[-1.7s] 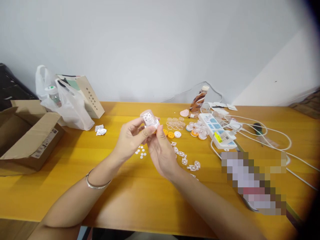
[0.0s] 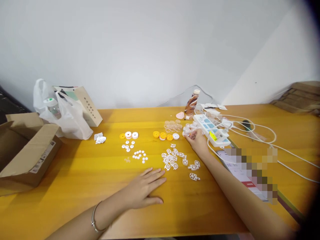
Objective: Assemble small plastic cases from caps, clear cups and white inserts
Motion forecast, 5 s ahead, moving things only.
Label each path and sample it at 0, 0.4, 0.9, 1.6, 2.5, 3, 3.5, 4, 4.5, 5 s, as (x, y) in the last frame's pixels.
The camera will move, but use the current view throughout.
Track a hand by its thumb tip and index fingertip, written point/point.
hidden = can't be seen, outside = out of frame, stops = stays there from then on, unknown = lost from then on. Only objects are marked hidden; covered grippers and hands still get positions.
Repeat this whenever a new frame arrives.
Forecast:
small white disc: (123, 146) (123, 146) (123, 146) hidden (149, 174) (149, 175) (149, 175) hidden hidden hidden
round white cap: (129, 134) (129, 134) (129, 134) (129, 134) (129, 134) (129, 134) (128, 132) (149, 174) stops
right hand: (185, 135)/(192, 134) (185, 137)/(190, 142) (166, 186)/(173, 193) (164, 192)/(171, 197) (164, 191)/(171, 195) (163, 191)/(171, 195) (163, 190)/(171, 195) stops

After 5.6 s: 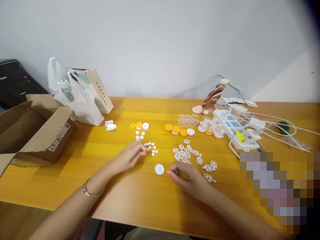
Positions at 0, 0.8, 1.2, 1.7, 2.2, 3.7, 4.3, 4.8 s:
tiny clear plastic piece: (146, 153) (163, 167) (162, 167) hidden hidden hidden hidden hidden
tiny white bead: hidden (154, 153) (154, 153) (154, 153) (154, 153) (154, 153) (154, 154) (157, 159)
left hand: (143, 153)/(144, 155) (159, 170)/(164, 166) (158, 169)/(163, 167) (160, 169)/(162, 168) (158, 168)/(161, 165) (155, 171)/(161, 170) (154, 155)/(155, 154) (153, 159)/(155, 158)
right hand: (169, 173)/(171, 178) (165, 167)/(164, 170) (165, 170)/(162, 170) (163, 174)/(161, 167) (162, 173)/(160, 167) (162, 171)/(161, 169) (161, 171)/(161, 162) (161, 171)/(160, 165)

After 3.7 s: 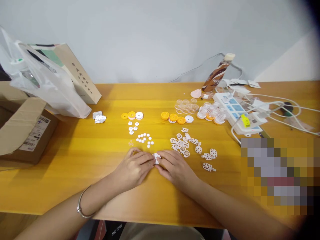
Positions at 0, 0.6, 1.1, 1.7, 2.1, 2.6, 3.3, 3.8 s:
tiny white bead: (149, 146) (149, 146) (152, 152) (156, 158) hidden hidden hidden hidden
tiny white bead: (149, 143) (149, 143) (149, 143) (149, 143) (149, 143) (149, 143) (154, 163) hidden
left hand: (151, 165)/(157, 163) (149, 147)/(151, 146) (148, 151)/(151, 150) (153, 159)/(157, 160) (152, 163)/(157, 162) (148, 145)/(150, 143) (151, 167)/(154, 166) (152, 170)/(154, 170)
right hand: (159, 164)/(157, 162) (158, 164)/(157, 154) (158, 164)/(156, 158) (157, 165)/(155, 158) (157, 165)/(155, 159) (156, 170)/(156, 159) (158, 167)/(156, 159) (158, 167)/(156, 159)

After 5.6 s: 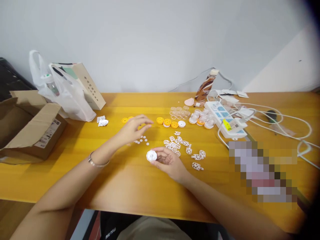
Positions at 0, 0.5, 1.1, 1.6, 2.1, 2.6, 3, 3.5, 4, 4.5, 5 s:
round white cap: (151, 156) (152, 155) (153, 154) (157, 150) (158, 150) (158, 152) (158, 153) stops
round orange cap: (160, 121) (161, 122) (160, 122) (146, 137) (151, 147) (153, 151) (153, 153) (153, 151) (152, 154) stops
left hand: (151, 127)/(154, 125) (161, 123)/(167, 120) (161, 126)/(162, 119) (143, 138)/(149, 131) (149, 149)/(153, 141) (154, 157)/(157, 147) (155, 158)/(156, 150) (152, 157)/(155, 149) (150, 159)/(157, 148) (149, 158)/(155, 147) (153, 159)/(155, 152)
right hand: (151, 162)/(152, 152) (153, 162)/(152, 151) (152, 161)/(152, 150) (156, 157)/(155, 146) (157, 156)/(156, 146) (156, 158)/(154, 147) (157, 159)/(155, 151) stops

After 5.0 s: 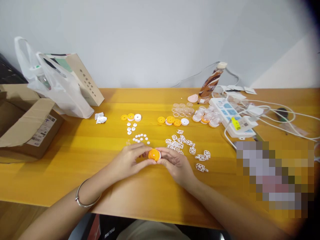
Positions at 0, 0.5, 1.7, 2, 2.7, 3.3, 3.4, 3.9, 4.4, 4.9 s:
round orange cap: (154, 155) (142, 156) stops
left hand: (154, 161)/(156, 153) (142, 160)/(146, 155) (153, 156)/(155, 153) (154, 154)/(157, 152) (156, 155)/(155, 154) (155, 154)/(155, 153) (156, 153)/(155, 153) (156, 153)/(156, 152) (154, 155)/(156, 151) (156, 152)/(156, 151)
right hand: (157, 160)/(155, 151) (158, 155)/(158, 145) (156, 158)/(160, 151) (157, 157)/(162, 149) (157, 160)/(160, 154) (158, 159)/(161, 153) (158, 158)/(162, 153) (158, 158)/(161, 155) (157, 157)/(162, 153) (157, 156)/(163, 150)

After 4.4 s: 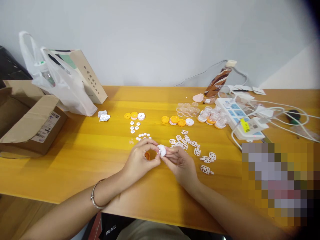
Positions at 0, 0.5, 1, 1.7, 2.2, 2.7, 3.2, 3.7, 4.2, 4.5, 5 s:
round orange cap: (146, 155) (146, 155) (146, 155) (146, 156) (152, 148) (157, 154) (157, 155) (154, 158) (151, 163) stops
white lattice insert: (213, 156) (213, 156) (213, 156) (213, 156) (213, 156) (213, 156) (213, 156) (213, 156) (213, 156) (211, 160) (206, 148)
left hand: (158, 155)/(160, 152) (160, 153)/(160, 151) (158, 152)/(158, 153) (145, 162)/(152, 154) (152, 153)/(156, 143) (156, 158)/(161, 150) (156, 161)/(161, 150) (154, 165)/(159, 158) (156, 171)/(159, 153) (160, 151)/(165, 146) (173, 143)/(175, 145)
right hand: (162, 158)/(167, 154) (162, 157)/(168, 151) (161, 157)/(166, 150) (163, 155)/(167, 147) (161, 158)/(164, 150) (159, 161)/(161, 153) (159, 162)/(161, 155) (157, 166)/(161, 154) (217, 147)/(216, 146) (212, 161)/(205, 155) (206, 147)/(207, 149)

